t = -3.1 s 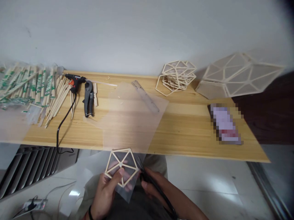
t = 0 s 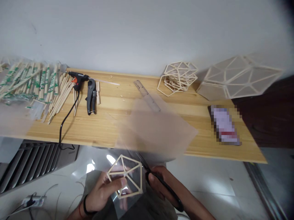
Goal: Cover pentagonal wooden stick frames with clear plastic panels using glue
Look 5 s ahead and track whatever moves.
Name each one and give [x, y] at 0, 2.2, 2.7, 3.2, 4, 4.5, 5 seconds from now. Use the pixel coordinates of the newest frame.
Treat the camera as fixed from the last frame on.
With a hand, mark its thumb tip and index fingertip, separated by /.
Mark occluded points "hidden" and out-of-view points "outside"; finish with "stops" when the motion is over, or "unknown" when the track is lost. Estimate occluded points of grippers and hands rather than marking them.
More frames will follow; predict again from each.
pentagonal wooden stick frame with clear plastic panel: [125, 175] [123, 186] [122, 187] [119, 190] [101, 177] [80, 155] [60, 133]
black scissors: hidden [150, 180] [147, 178] [143, 177] [142, 176] [174, 147] [180, 126]
large clear plastic sheet: [153, 130] [184, 138] [168, 138] [161, 134] [149, 122] stops
left hand: [126, 178]/[133, 178] [124, 191]/[133, 171] [122, 194]/[133, 174] [116, 196]/[132, 174] [98, 183]/[110, 168] unknown

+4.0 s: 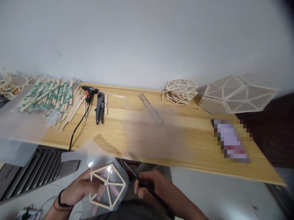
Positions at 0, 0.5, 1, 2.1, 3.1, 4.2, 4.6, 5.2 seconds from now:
pentagonal wooden stick frame with clear plastic panel: [107, 185] [89, 161] [73, 139] [143, 97] [145, 101] [140, 96] stops
black scissors: [147, 187] [179, 160] [184, 138] [175, 103] [166, 98] [165, 99] [166, 106] [167, 106]
right hand: [132, 196]/[141, 197] [167, 158]/[167, 154] [183, 136]/[181, 133] [167, 99]/[166, 101] [154, 101]/[158, 97] [156, 97]/[156, 98] [156, 103]/[153, 106] [159, 102]/[152, 108]

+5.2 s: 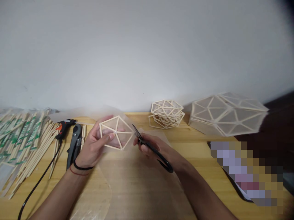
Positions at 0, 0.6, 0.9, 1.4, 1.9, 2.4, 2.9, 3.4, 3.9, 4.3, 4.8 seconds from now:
pentagonal wooden stick frame with clear plastic panel: [116, 133] [116, 133] [116, 133] [117, 132] [116, 133] [119, 135] [120, 135] [121, 137] [122, 138] [123, 138] [124, 141]
left hand: [115, 133]/[111, 117] [115, 133]/[112, 118] [115, 133]/[112, 118] [116, 133]/[113, 117] [116, 132]/[112, 118] [119, 135]/[117, 120] [120, 135]/[117, 120] [121, 136]/[119, 124] [121, 138]/[119, 125] [122, 138]/[120, 125] [123, 141]/[122, 128]
right hand: [139, 146]/[135, 147] [136, 146]/[136, 151] [135, 146]/[136, 151] [135, 148]/[137, 152] [135, 147]/[138, 152] [134, 147]/[139, 151] [132, 147]/[139, 152] [133, 148]/[141, 152] [133, 148]/[140, 153] [133, 148]/[140, 153] [133, 148]/[137, 153]

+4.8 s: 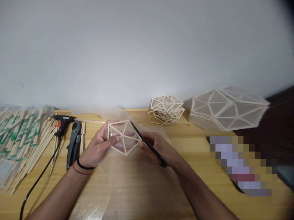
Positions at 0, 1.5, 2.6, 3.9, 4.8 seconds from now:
pentagonal wooden stick frame with clear plastic panel: [124, 136] [125, 139] [126, 141] [122, 140] [132, 146]
black scissors: [148, 144] [147, 144] [148, 145] [155, 142] [154, 134]
left hand: [122, 136]/[121, 124] [123, 138]/[124, 125] [126, 139]/[127, 130] [122, 139]/[123, 137] [132, 147]/[132, 148]
right hand: [132, 143]/[136, 148] [131, 142]/[135, 152] [137, 140]/[141, 151] [152, 144]/[147, 147] [137, 139]/[142, 137]

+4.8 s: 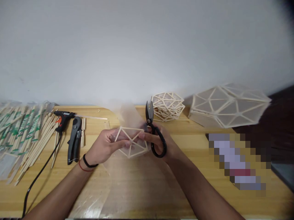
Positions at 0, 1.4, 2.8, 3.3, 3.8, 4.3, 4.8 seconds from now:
pentagonal wooden stick frame with clear plastic panel: [131, 141] [124, 136] [122, 147] stops
black scissors: [153, 130] [152, 142] [152, 148] [150, 149] [149, 148] [149, 148] [151, 149]
left hand: [132, 142]/[131, 144] [126, 135]/[127, 129] [125, 147]/[128, 146] [127, 148]/[129, 146] [127, 148]/[129, 146] [126, 148]/[131, 144] [126, 150]/[134, 142]
right hand: [137, 135]/[142, 133] [138, 141]/[139, 142] [138, 152]/[141, 154] [137, 152]/[140, 152] [137, 152]/[139, 152] [136, 151]/[138, 150] [135, 154]/[136, 152]

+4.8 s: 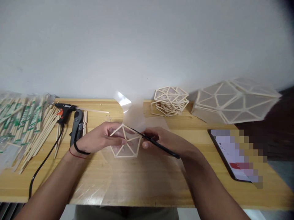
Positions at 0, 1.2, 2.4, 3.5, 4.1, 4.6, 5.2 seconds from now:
pentagonal wooden stick frame with clear plastic panel: [125, 141] [126, 141] [128, 144] [129, 145] [135, 152] [129, 134] [124, 125]
black scissors: [154, 142] [153, 142] [150, 142] [148, 141] [145, 138] [151, 130] [148, 130]
left hand: [129, 142]/[136, 135] [130, 142]/[134, 138] [132, 144]/[139, 140] [133, 145]/[139, 142] [137, 154]/[133, 152] [132, 135]/[122, 118] [128, 124]/[124, 120]
right hand: [137, 146]/[138, 145] [139, 147]/[139, 147] [137, 147]/[142, 145] [136, 149]/[142, 147] [131, 141]/[139, 143] [135, 130]/[141, 132] [132, 131]/[140, 134]

